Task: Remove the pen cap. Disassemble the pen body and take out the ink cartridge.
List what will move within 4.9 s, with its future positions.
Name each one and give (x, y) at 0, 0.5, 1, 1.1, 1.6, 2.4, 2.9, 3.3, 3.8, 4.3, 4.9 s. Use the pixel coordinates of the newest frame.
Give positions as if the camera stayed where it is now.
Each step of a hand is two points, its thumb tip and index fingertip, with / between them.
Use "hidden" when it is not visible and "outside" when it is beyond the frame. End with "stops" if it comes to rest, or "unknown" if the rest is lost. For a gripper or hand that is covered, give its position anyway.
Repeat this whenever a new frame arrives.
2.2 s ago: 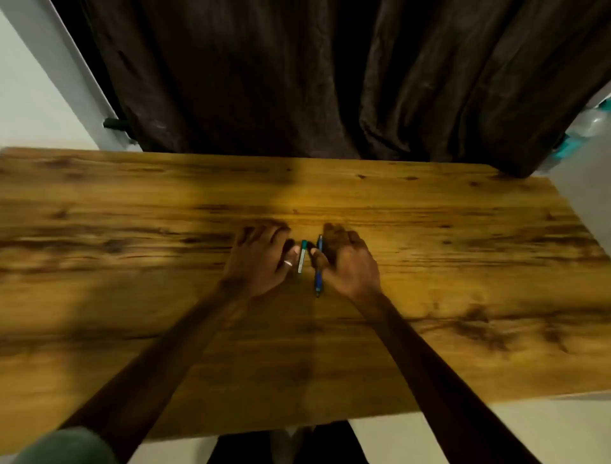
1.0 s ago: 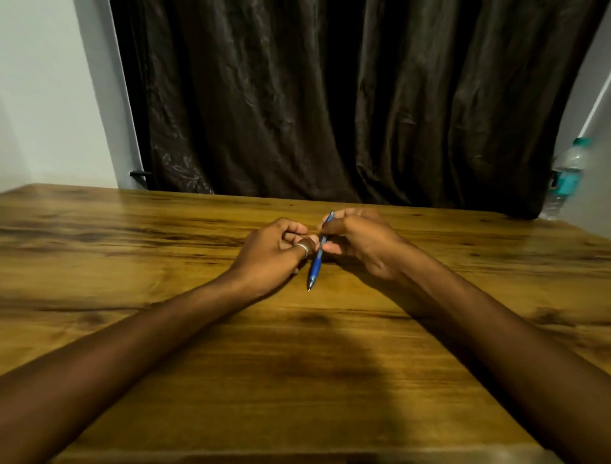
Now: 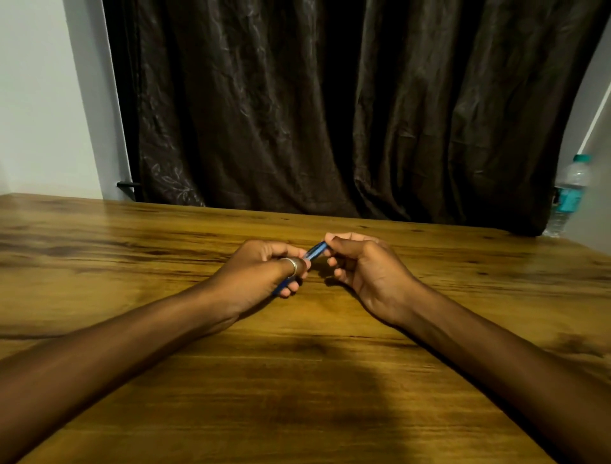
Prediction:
blue mechanical pencil: (297, 270) (288, 283) (277, 275) (278, 275) (281, 272) (281, 271) (278, 270) (271, 258) (256, 262) (256, 263) (265, 256)
green pencil lead case: (295, 278) (295, 278) (295, 278) (295, 278) (295, 278) (295, 278) (295, 278) (295, 278) (293, 273) (278, 275) (292, 259)
small dark translucent pencil cap: (328, 242) (323, 246) (323, 256) (323, 258) (323, 267) (323, 267) (323, 267) (323, 267) (323, 267) (323, 267) hidden
tiny white pencil eraser: hidden hidden (307, 235) (308, 235) (314, 240) (331, 245) (330, 274) stops
left hand: (306, 263)/(314, 256) (309, 257)/(316, 265) (297, 246)/(304, 250) (298, 246)/(306, 252) (301, 249)/(310, 253) (304, 249)/(313, 252) (301, 246)/(310, 250) (290, 231)/(297, 232) (302, 262)/(281, 263) (286, 265)/(284, 260) (292, 253)/(295, 243)
right hand: (324, 239)/(322, 243) (325, 236)/(320, 244) (318, 261)/(320, 272) (318, 264)/(320, 274) (335, 231)/(332, 227) (339, 245)/(331, 246) (333, 269)/(330, 277) (342, 255)/(335, 263) (334, 247)/(331, 249) (333, 243)/(331, 245) (315, 256)/(305, 244)

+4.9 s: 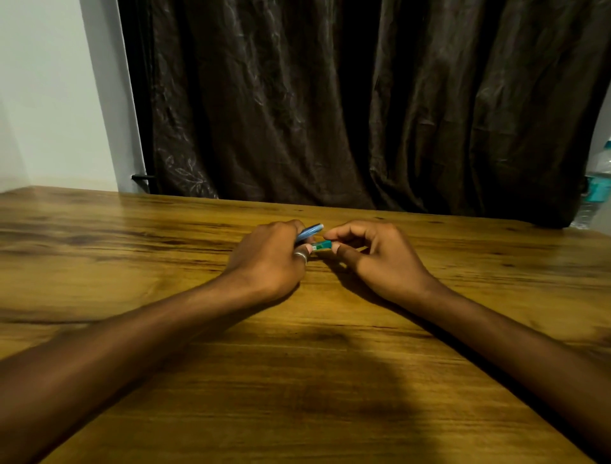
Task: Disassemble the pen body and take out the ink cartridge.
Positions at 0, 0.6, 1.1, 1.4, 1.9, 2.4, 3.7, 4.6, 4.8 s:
blue mechanical pencil: (283, 245) (289, 249) (266, 236) (262, 234) (269, 237) (280, 230) (271, 226) (266, 251) (270, 255)
green pencil lead case: (309, 249) (315, 248) (291, 228) (288, 227) (294, 230) (316, 231) (304, 228) (293, 274) (297, 274)
small green lead case cap: (327, 245) (332, 243) (325, 251) (322, 255) (315, 263) stops
left hand: (310, 242)/(313, 232) (315, 245)/(317, 225) (292, 228)/(288, 210) (288, 226)/(281, 210) (294, 227)/(292, 209) (317, 224)/(320, 222) (316, 222)/(306, 203) (309, 265)/(311, 263) (312, 266)/(309, 269)
right hand: (333, 245)/(323, 233) (340, 239)/(332, 230) (328, 251)/(313, 244) (316, 260)/(301, 257) (323, 238)/(317, 226) (340, 229)/(334, 218) (329, 245)/(325, 234) (366, 227)/(364, 213) (364, 228)/(363, 215)

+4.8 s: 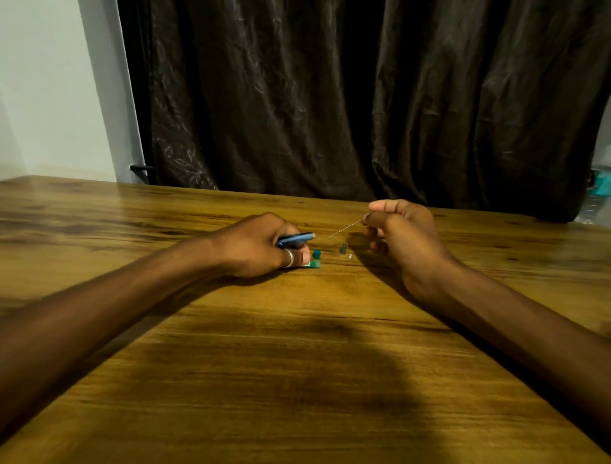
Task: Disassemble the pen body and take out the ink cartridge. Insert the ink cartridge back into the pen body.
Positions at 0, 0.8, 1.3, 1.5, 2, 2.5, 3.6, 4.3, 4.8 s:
blue mechanical pencil: (270, 246) (269, 240) (273, 254) (274, 254) (275, 255) (278, 256) (258, 233) (255, 250) (255, 248)
thin pencil lead: (347, 227) (348, 222) (340, 216) (339, 218) (339, 216) (335, 221) hidden hidden hidden
left hand: (313, 257)/(310, 261) (310, 222)/(321, 217) (316, 232)/(323, 224) (318, 233)/(325, 225) (320, 235)/(327, 227) (321, 237)/(329, 229) (303, 225)/(305, 226) (300, 266)/(302, 266) (298, 265)/(305, 262)
right hand: (366, 219)/(366, 206) (370, 212)/(371, 198) (364, 206)/(367, 190) (360, 207)/(363, 192) (360, 204)/(364, 189) (349, 211)/(353, 197) (339, 227)/(337, 220) (320, 255)/(305, 251) (324, 250)/(312, 249)

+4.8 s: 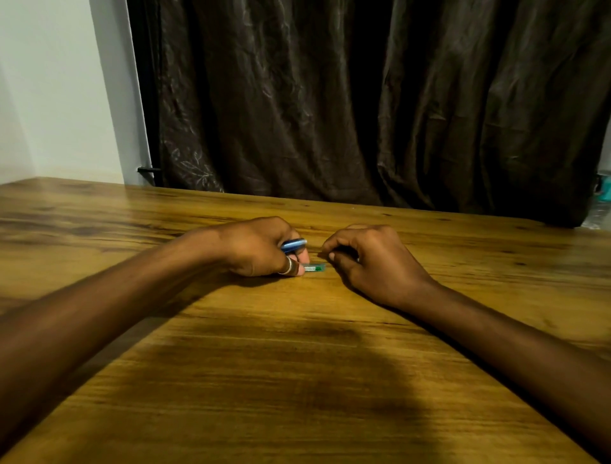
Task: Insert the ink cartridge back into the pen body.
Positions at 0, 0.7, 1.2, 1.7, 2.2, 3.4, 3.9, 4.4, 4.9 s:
blue mechanical pencil: (264, 251) (266, 236) (269, 238) (272, 233) (279, 238) (272, 238) (277, 245) (278, 245) (294, 250)
green pencil lead case: (302, 269) (312, 239) (312, 243) (314, 241) (317, 246) (311, 255) stops
small green lead case cap: hidden (336, 231) (334, 238) (330, 240) (331, 242) (320, 252) stops
tiny white pencil eraser: (358, 259) (358, 259) (358, 259) (358, 259) (358, 259) (358, 259) (353, 260) (348, 248) (342, 234)
left hand: (306, 268)/(313, 265) (311, 239)/(317, 238) (311, 242)/(318, 241) (319, 240)/(323, 232) (325, 250)/(318, 240) (330, 229)/(311, 246) (334, 231)/(315, 247) (326, 232)/(335, 234) (334, 240)/(341, 233)
right hand: (332, 253)/(320, 252) (342, 237)/(337, 223) (339, 243)/(336, 230) (339, 241)/(338, 228) (337, 240)/(339, 231) (367, 252)/(360, 242) (355, 258)/(354, 245) (356, 245)/(355, 228) (347, 240)/(347, 222)

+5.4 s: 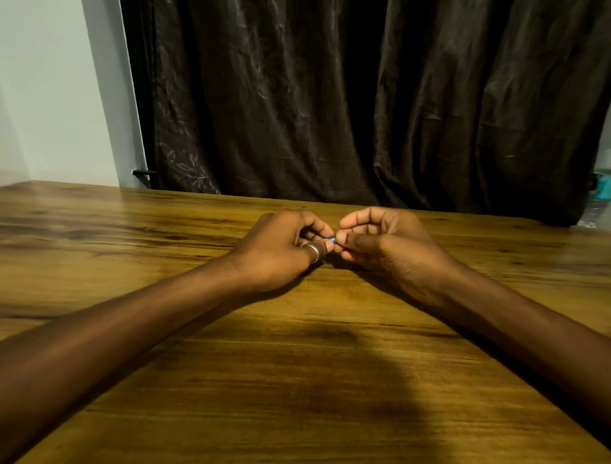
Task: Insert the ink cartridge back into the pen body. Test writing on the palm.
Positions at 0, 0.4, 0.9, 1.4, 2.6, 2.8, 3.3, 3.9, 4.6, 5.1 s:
blue mechanical pencil: (290, 254) (290, 251) (287, 246) (283, 246) (290, 247) (290, 248) (297, 243) (307, 235) (315, 232) (339, 213)
small dark translucent pencil cap: hidden hidden hidden hidden (335, 232) (334, 236) (341, 227) (355, 225) (354, 210) (357, 163)
left hand: (330, 243)/(336, 237) (334, 244)/(332, 217) (326, 237)/(324, 212) (323, 235)/(323, 211) (326, 240)/(334, 229) (327, 243)/(334, 230) (330, 236)/(331, 222) (322, 236)/(324, 244) (325, 229)/(331, 236) (344, 239)/(348, 251)
right hand: (340, 241)/(340, 225) (342, 237)/(344, 225) (352, 227)/(355, 214) (346, 253)/(336, 253) (340, 236)/(336, 227) (339, 238)/(336, 226) (345, 230)/(345, 216) (359, 229)/(354, 214) (352, 195)/(341, 201) (357, 153)/(329, 172)

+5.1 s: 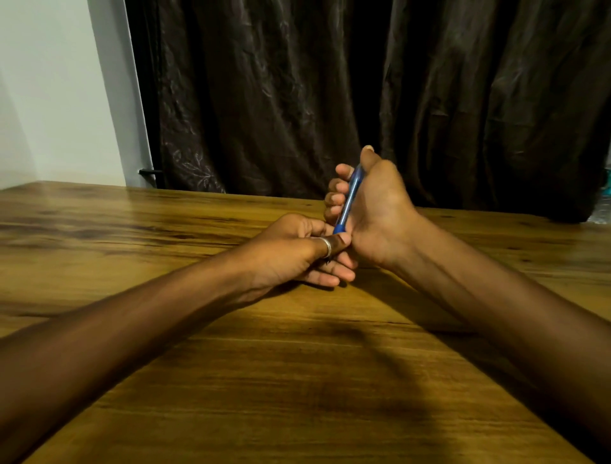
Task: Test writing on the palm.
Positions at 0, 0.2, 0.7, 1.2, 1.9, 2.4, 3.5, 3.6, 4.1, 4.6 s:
blue mechanical pencil: (346, 211) (356, 210) (364, 223) (366, 224) (366, 227) (369, 224) stops
small dark translucent pencil cap: (364, 161) (373, 156) (383, 169) (385, 171) (384, 175) (387, 173) stops
left hand: (351, 237)/(355, 249) (350, 219)/(359, 253) (324, 187)/(357, 261) (326, 189)/(360, 263) (331, 191)/(362, 263) (339, 195)/(365, 264) (361, 257)/(371, 264) (358, 285)/(371, 266) (347, 304)/(372, 260) (350, 297)/(371, 263)
right hand: (364, 150)/(335, 170) (373, 149)/(356, 178) (382, 163)/(374, 189) (383, 165)/(377, 191) (382, 169)/(375, 189) (383, 168)/(376, 185) (383, 172)/(377, 186) stops

